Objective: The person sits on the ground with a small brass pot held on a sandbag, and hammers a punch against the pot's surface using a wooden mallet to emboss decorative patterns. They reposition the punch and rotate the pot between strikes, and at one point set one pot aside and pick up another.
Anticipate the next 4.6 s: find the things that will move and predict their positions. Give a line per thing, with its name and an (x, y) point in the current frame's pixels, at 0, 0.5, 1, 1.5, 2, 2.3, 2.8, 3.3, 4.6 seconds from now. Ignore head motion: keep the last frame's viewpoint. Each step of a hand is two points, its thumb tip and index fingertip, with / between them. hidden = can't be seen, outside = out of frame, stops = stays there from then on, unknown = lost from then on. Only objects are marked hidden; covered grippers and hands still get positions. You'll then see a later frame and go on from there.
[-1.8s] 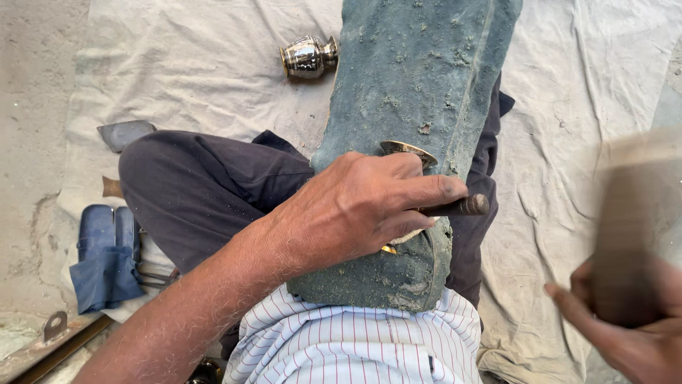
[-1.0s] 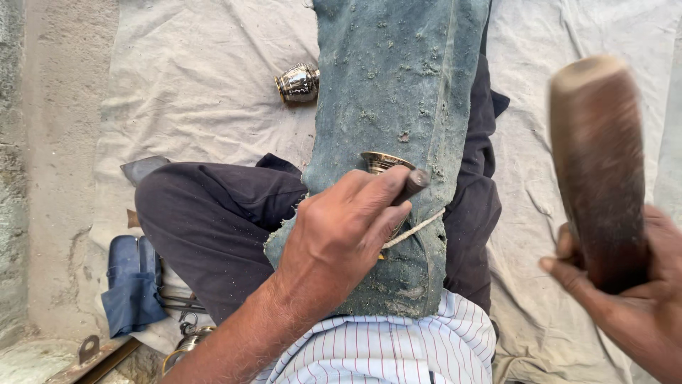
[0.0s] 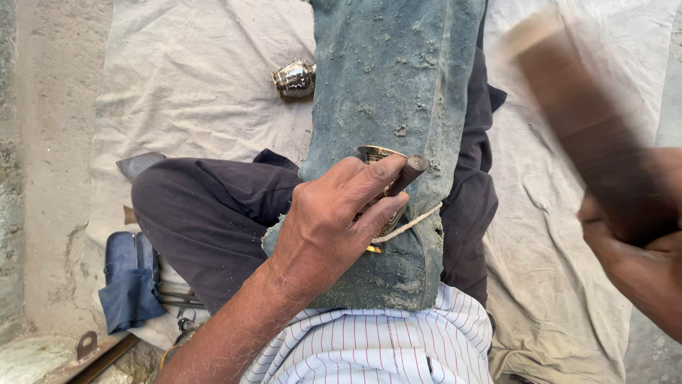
wooden mallet: (591, 128) (633, 117) (536, 195) (559, 145) (554, 137) (537, 153) (535, 167) (598, 113) (447, 158)
metal punch: (403, 178) (409, 179) (412, 185) (400, 165) (408, 169) (409, 167) (413, 171) (413, 172) (349, 179)
left hand: (404, 201)/(407, 157) (405, 201)/(410, 158) (404, 208)/(414, 163) (404, 192)/(399, 147) (406, 194)/(405, 149) (406, 195)/(408, 150) (409, 197)/(412, 151) (410, 199)/(413, 148) (351, 202)/(346, 162)
right hand: (594, 218)/(598, 176) (585, 216)/(592, 184) (588, 244)/(593, 199) (591, 222)/(601, 177) (597, 214)/(581, 190) (590, 219)/(584, 174) (579, 213)/(587, 170) (580, 200)/(591, 164) (432, 245)/(433, 192)

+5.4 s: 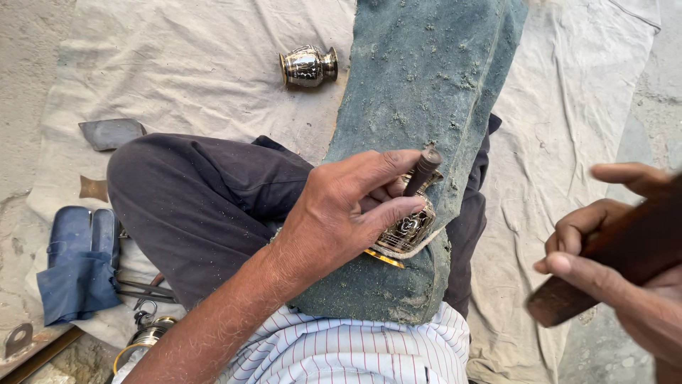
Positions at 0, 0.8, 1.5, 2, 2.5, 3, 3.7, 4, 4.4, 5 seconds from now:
wooden mallet: (618, 251) (583, 221) (581, 241) (563, 234) (558, 246) (597, 223) (566, 243) (581, 220) (621, 198) (607, 203)
metal punch: (420, 176) (447, 192) (439, 206) (441, 209) stops
left hand: (422, 212)/(424, 155) (431, 222)/(452, 174) (435, 231)/(448, 187) (431, 230)/(439, 187) (430, 233)/(448, 191) (434, 236)/(456, 188) (431, 233)/(452, 185) (432, 231)/(451, 186) (434, 232)/(453, 186) (428, 232)/(446, 186)
right hand: (562, 254)/(602, 189) (587, 276)/(604, 235) (548, 282)/(566, 244) (551, 295)/(590, 222) (572, 288)/(590, 217) (573, 288)/(597, 239) (569, 281)/(588, 220) (563, 277)/(585, 222) (558, 274)/(582, 220) (563, 273)/(587, 240)

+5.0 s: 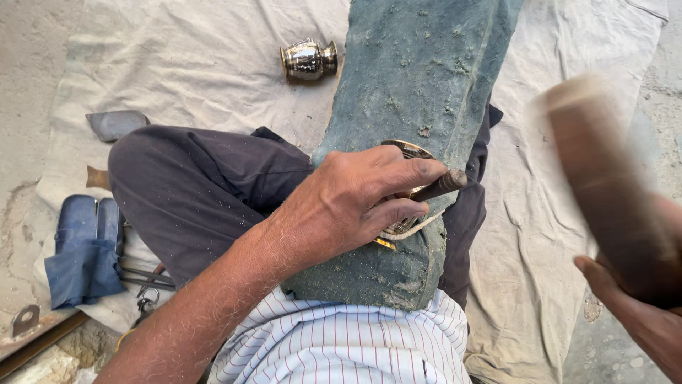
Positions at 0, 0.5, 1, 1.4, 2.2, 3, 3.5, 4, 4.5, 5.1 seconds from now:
wooden mallet: (607, 192) (576, 201) (659, 269) (625, 231) (643, 155) (557, 129) (541, 145) (614, 121) (539, 175) (641, 130)
metal punch: (437, 189) (436, 190) (431, 183) (393, 149) (439, 161) (433, 161) (434, 159) (438, 159) (436, 164) (442, 165)
left hand: (421, 216)/(439, 169) (425, 216)/(443, 171) (422, 215)/(435, 169) (401, 188)/(406, 132) (437, 189)/(441, 137) (429, 188)/(434, 140) (428, 188)/(432, 141) (432, 187)/(438, 137) (432, 189)/(440, 138) (434, 192)/(447, 142)
right hand: (563, 264)/(587, 230) (568, 259)/(588, 232) (579, 259)/(609, 268) (554, 255)/(589, 220) (573, 247)/(583, 227) (562, 198)/(560, 174) (566, 212)/(567, 204) (566, 214)/(565, 201) (572, 208)/(576, 171) (588, 230)/(583, 198)

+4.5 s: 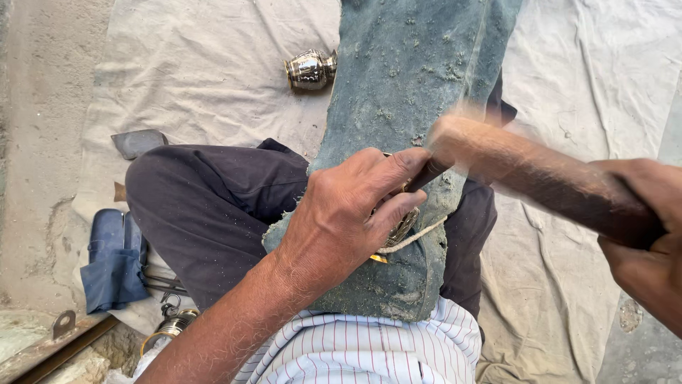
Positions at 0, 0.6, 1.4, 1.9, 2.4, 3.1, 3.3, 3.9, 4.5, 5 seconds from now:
wooden mallet: (549, 179) (671, 124) (667, 154) outside outside (674, 253) outside (624, 179) outside outside
metal punch: (424, 175) (430, 176) (438, 183) (440, 184) (441, 186) (441, 176) stops
left hand: (423, 201)/(427, 149) (424, 204)/(433, 154) (423, 210)/(436, 163) (425, 215)/(445, 164) (425, 215)/(449, 164) (426, 209)/(450, 152) (427, 210)/(450, 156) stops
right hand: (587, 214)/(589, 174) (613, 235)/(607, 200) (568, 200)/(592, 173) (608, 221)/(636, 192) (609, 241)/(637, 221) (613, 239)/(661, 196) (624, 235)/(669, 201) (608, 238)/(624, 202) (611, 227)/(625, 206) (622, 218)/(662, 170)

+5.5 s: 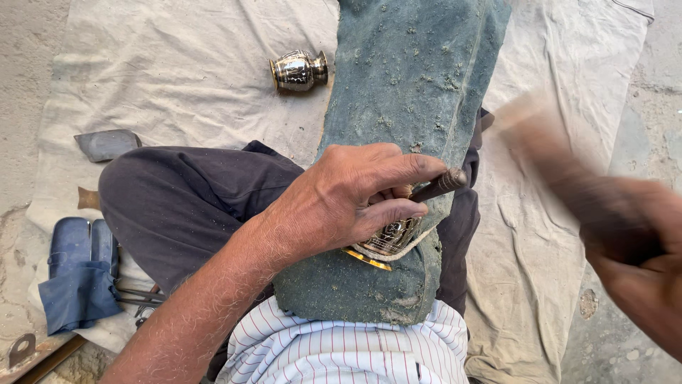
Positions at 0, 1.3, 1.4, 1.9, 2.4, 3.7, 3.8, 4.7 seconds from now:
wooden mallet: (581, 181) (653, 217) (581, 193) (573, 195) (595, 168) (578, 199) (614, 252) (576, 240)
metal punch: (437, 188) (438, 189) (438, 190) (436, 191) (437, 187) (439, 178) (387, 134) (404, 195)
left hand: (419, 216)/(441, 169) (421, 218)/(448, 171) (420, 219)/(447, 171) (421, 219)/(447, 170) (419, 218)/(445, 171) (430, 206)/(451, 161) (397, 174)/(394, 116) (405, 230)/(414, 182)
right hand: (581, 228)/(592, 183) (593, 227)/(622, 190) (591, 239)/(598, 205) (579, 235)/(596, 203) (603, 230)/(610, 191) (565, 268)/(581, 245) (549, 254)/(583, 226) (507, 295)/(526, 244)

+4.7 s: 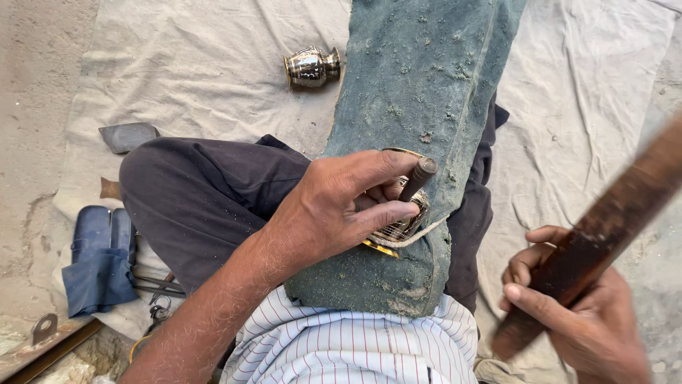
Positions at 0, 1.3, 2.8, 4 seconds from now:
wooden mallet: (597, 235) (634, 227) (639, 178) (587, 208)
metal punch: (415, 182) (442, 201) (425, 182) (432, 190)
left hand: (414, 218)/(424, 169) (425, 224)/(454, 182) (417, 214)/(431, 165) (420, 216)/(443, 172)
right hand: (522, 291)/(543, 239) (590, 296)/(613, 276) (601, 274)/(634, 248) (592, 274)/(624, 254)

